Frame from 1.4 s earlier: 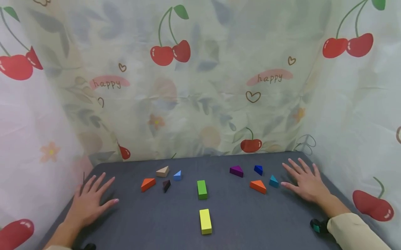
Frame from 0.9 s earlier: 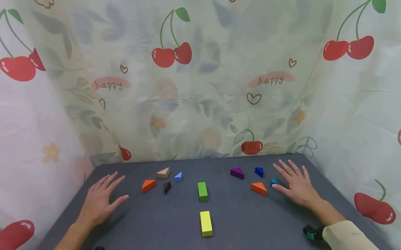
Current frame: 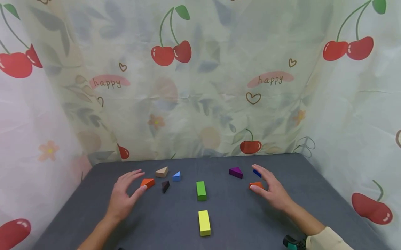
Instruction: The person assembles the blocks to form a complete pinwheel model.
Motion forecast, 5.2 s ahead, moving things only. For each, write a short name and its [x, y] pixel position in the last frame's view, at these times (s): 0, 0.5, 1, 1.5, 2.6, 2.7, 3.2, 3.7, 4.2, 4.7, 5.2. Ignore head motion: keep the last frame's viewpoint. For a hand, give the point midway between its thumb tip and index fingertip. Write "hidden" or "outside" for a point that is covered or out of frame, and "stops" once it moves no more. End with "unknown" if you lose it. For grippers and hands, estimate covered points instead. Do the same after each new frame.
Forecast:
yellow rectangular block: [204, 223] [204, 223] [204, 223] [204, 223] [204, 223] [204, 223] [204, 222] [205, 221] [208, 210] [209, 209] [208, 213]
left hand: [148, 177] [159, 178] [172, 181] [182, 183] [196, 184] [197, 185] [199, 186] [200, 188] [197, 187] [201, 188] [202, 191]
right hand: [250, 174] [238, 177] [227, 185] [218, 192] [205, 215] [205, 216] [205, 216] [205, 214] [208, 205] [209, 204] [209, 207]

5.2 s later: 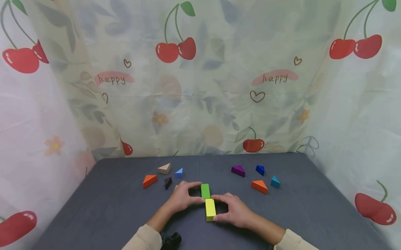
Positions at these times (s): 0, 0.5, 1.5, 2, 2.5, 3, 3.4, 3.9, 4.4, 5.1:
left hand: [204, 188] [203, 187] [210, 194] [211, 198] stops
right hand: [211, 204] [210, 204] [209, 204] [209, 204] [208, 204] [209, 204] [210, 203] [217, 190] [232, 172] [252, 167]

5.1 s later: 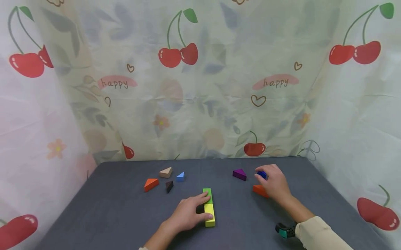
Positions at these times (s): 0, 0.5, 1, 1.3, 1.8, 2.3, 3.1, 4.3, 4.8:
teal triangular block: hidden hidden [277, 182] [276, 181] [269, 171] [257, 165] [239, 164] [218, 174] [215, 181]
right hand: [253, 171] [265, 174] [271, 181] [271, 182] [264, 170] [252, 163] [235, 163] [215, 174] [212, 180]

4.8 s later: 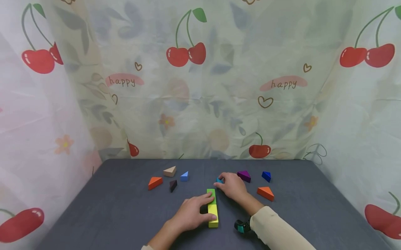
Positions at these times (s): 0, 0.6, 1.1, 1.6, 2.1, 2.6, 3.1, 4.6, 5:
teal triangular block: [219, 181] [217, 183] [215, 185] [212, 185] stops
right hand: [216, 180] [217, 180] [215, 181] [213, 183] [211, 184] [211, 184] [212, 184] [236, 173] [238, 176]

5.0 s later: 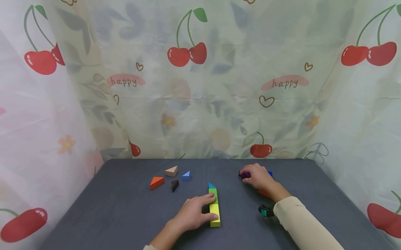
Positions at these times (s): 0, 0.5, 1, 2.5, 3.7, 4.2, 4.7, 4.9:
purple triangular block: [245, 175] [246, 178] [242, 179] [228, 175] [217, 183] stops
right hand: [240, 175] [243, 176] [241, 178] [225, 175] [217, 180] stops

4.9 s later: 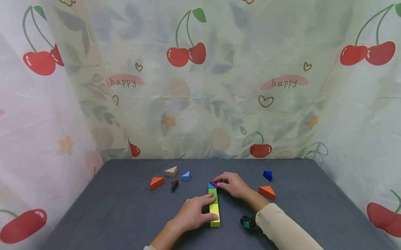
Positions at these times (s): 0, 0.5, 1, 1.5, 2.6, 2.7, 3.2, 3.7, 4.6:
dark blue triangular block: [268, 175] [268, 175] [268, 175] hidden [268, 173] [268, 175] [270, 178] [263, 174] [240, 157]
right hand: [215, 181] [215, 180] [221, 172] [234, 162] [260, 172] [262, 174] [266, 176] [260, 172] [238, 156]

